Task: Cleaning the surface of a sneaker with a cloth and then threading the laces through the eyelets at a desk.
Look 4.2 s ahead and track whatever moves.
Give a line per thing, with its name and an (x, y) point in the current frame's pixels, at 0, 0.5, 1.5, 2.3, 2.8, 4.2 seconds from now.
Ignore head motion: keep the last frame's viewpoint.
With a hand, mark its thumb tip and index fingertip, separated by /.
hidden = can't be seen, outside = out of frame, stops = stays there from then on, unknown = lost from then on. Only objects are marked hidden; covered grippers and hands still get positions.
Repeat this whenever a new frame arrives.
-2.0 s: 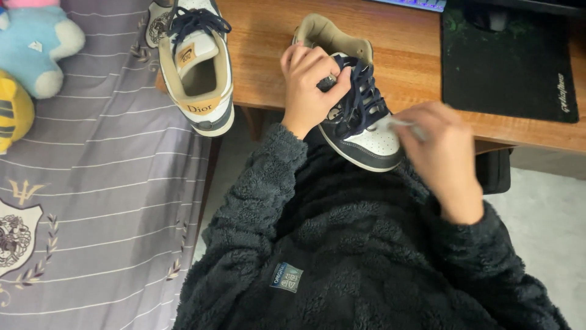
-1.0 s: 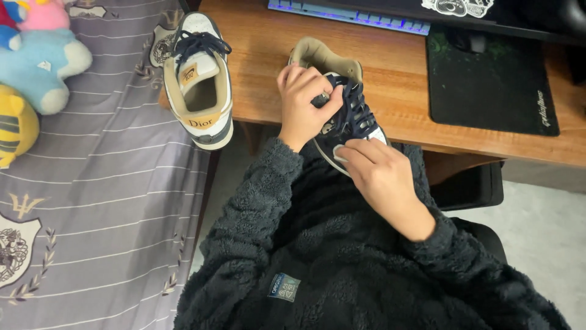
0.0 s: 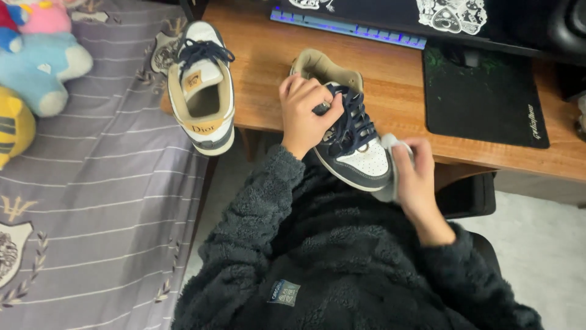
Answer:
white cloth: (392, 148) (383, 128) (389, 188) (390, 161) (378, 120) (377, 176)
right hand: (396, 148)/(397, 146) (385, 124)/(384, 123) (329, 179)/(325, 176) (397, 165)/(397, 163) (384, 115)/(384, 119) (381, 182)/(376, 185)

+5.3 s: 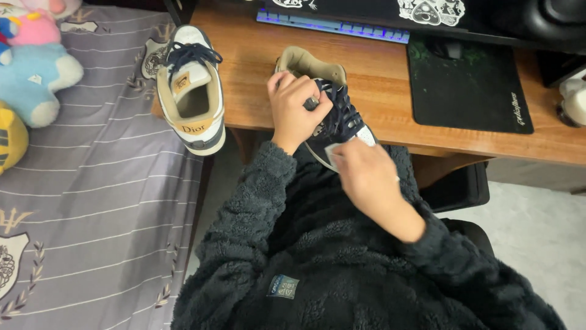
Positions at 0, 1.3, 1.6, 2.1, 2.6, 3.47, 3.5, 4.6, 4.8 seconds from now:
white cloth: (332, 154) (384, 121) (367, 102) (366, 157) (323, 178) (407, 131) (408, 131) (385, 138) (380, 127)
right hand: (337, 154)/(341, 151) (394, 114)/(393, 115) (377, 93)/(377, 93) (323, 177)/(317, 173) (321, 186)/(315, 185) (414, 127)/(433, 130) (411, 127)/(435, 129) (388, 144)/(387, 136) (379, 128)/(375, 123)

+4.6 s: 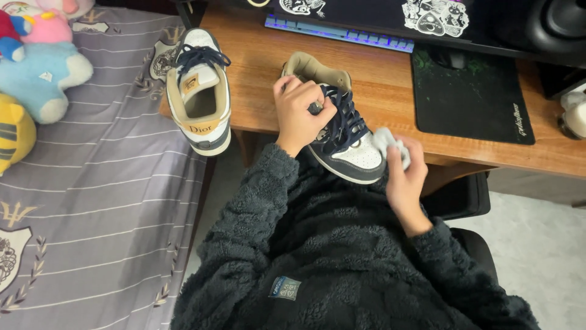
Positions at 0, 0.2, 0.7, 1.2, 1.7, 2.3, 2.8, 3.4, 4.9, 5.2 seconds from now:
navy and white sneaker: (339, 118) (339, 118) (338, 119) (339, 119) (338, 119) (336, 126) (348, 143) (346, 138) (368, 132) (366, 137)
white cloth: (388, 144) (384, 133) (379, 133) (315, 200) (386, 155) (388, 160) (366, 201) (326, 187) (326, 189) (381, 143)
left hand: (328, 98)/(318, 108) (328, 98)/(318, 109) (327, 98)/(318, 109) (326, 98)/(317, 106) (325, 98)/(315, 108) (322, 91)/(314, 105) (332, 100)/(323, 110) (334, 132)/(329, 104) (352, 132)/(340, 128) (368, 116)/(353, 122)
right hand: (391, 149)/(390, 142) (382, 134)/(379, 129) (373, 136)/(375, 125) (322, 209)/(311, 207) (390, 159)/(388, 152) (388, 159)/(388, 151) (367, 212)/(364, 204) (337, 200)/(328, 187) (322, 203)/(331, 195) (369, 148)/(380, 140)

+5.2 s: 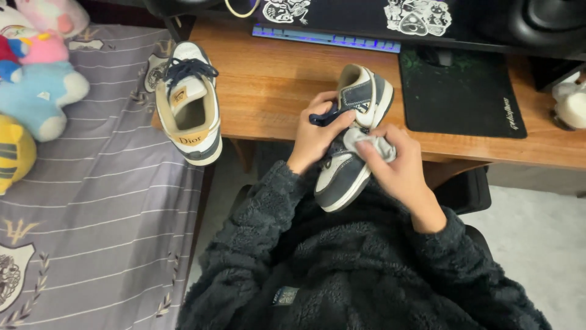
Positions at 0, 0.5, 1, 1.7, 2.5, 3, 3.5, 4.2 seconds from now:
white cloth: (368, 143) (313, 195) (357, 150) (322, 198) (315, 211) (361, 164) (358, 145) (353, 150)
left hand: (354, 117)/(341, 124) (346, 125)/(340, 112) (345, 127)/(346, 107) (336, 111)/(338, 101) (338, 123)/(348, 106) (358, 141)/(368, 122) (336, 116)/(348, 108) (352, 126)/(353, 114)
right hand: (356, 149)/(367, 141) (307, 203)/(317, 200) (345, 151)/(357, 149) (319, 202)/(329, 199) (313, 222)/(322, 220) (366, 161)/(373, 157) (349, 154)/(360, 152) (355, 160)/(364, 160)

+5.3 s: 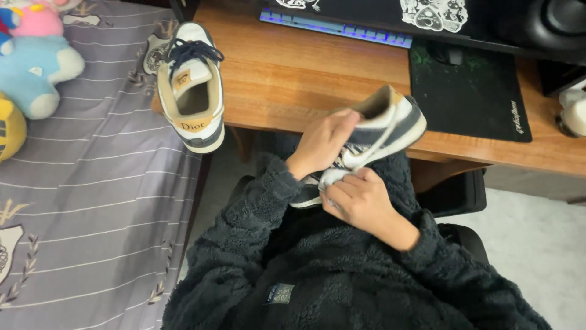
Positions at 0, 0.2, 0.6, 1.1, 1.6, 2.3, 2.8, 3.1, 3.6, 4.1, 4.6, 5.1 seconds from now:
navy and white sneaker: (362, 148) (358, 142) (352, 146) (351, 146) (351, 148) (350, 147) (350, 148) (351, 147) (350, 147) (346, 150) (351, 146) (353, 148)
white cloth: (332, 179) (345, 155) (360, 117) (362, 104) (358, 115) (373, 96) (342, 127) (373, 97) (385, 93) (345, 119) (388, 85) (387, 89)
left hand: (355, 113)/(365, 115) (345, 105)/(359, 108) (333, 101)/(347, 108) (334, 106)/(348, 108) (338, 113)/(348, 115) (332, 111)/(344, 116) (327, 112)/(346, 115) (333, 110)/(344, 116) (332, 110)/(343, 116) (330, 109)/(350, 112) (334, 112)/(344, 117) (338, 115)/(349, 118)
right hand: (323, 193)/(336, 199) (347, 167)/(357, 170) (359, 118)/(379, 110) (371, 118)/(375, 99) (361, 126)/(368, 114) (375, 109)/(379, 99) (351, 142)/(348, 127) (370, 111)/(382, 101) (391, 117)/(393, 93) (349, 140)/(341, 119) (389, 103)/(392, 85) (394, 104)/(395, 84)

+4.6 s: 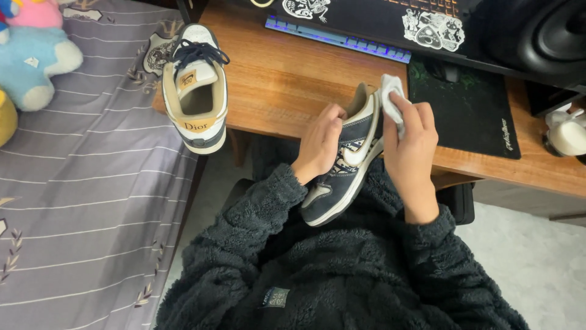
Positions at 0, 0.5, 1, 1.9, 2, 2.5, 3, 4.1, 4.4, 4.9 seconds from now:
white cloth: (392, 97) (390, 101) (372, 121) (384, 107) (379, 107) (374, 98) (373, 101) (374, 100) (370, 98) (349, 144)
left hand: (338, 120)/(347, 125) (341, 123)/(351, 126) (344, 122)/(356, 115) (344, 120)/(353, 117) (343, 116)/(351, 109) (215, 218)/(212, 208) (199, 222)/(192, 210) (314, 95)/(325, 89) (329, 111)/(343, 112) (342, 114)/(348, 130)
right hand: (392, 114)/(395, 97) (396, 115)/(398, 96) (377, 134)/(377, 124) (385, 122)/(383, 114) (381, 125)/(380, 113) (374, 123)/(377, 106) (373, 123)/(376, 107) (374, 124)/(375, 106) (374, 116)/(372, 105) (360, 156)/(353, 144)

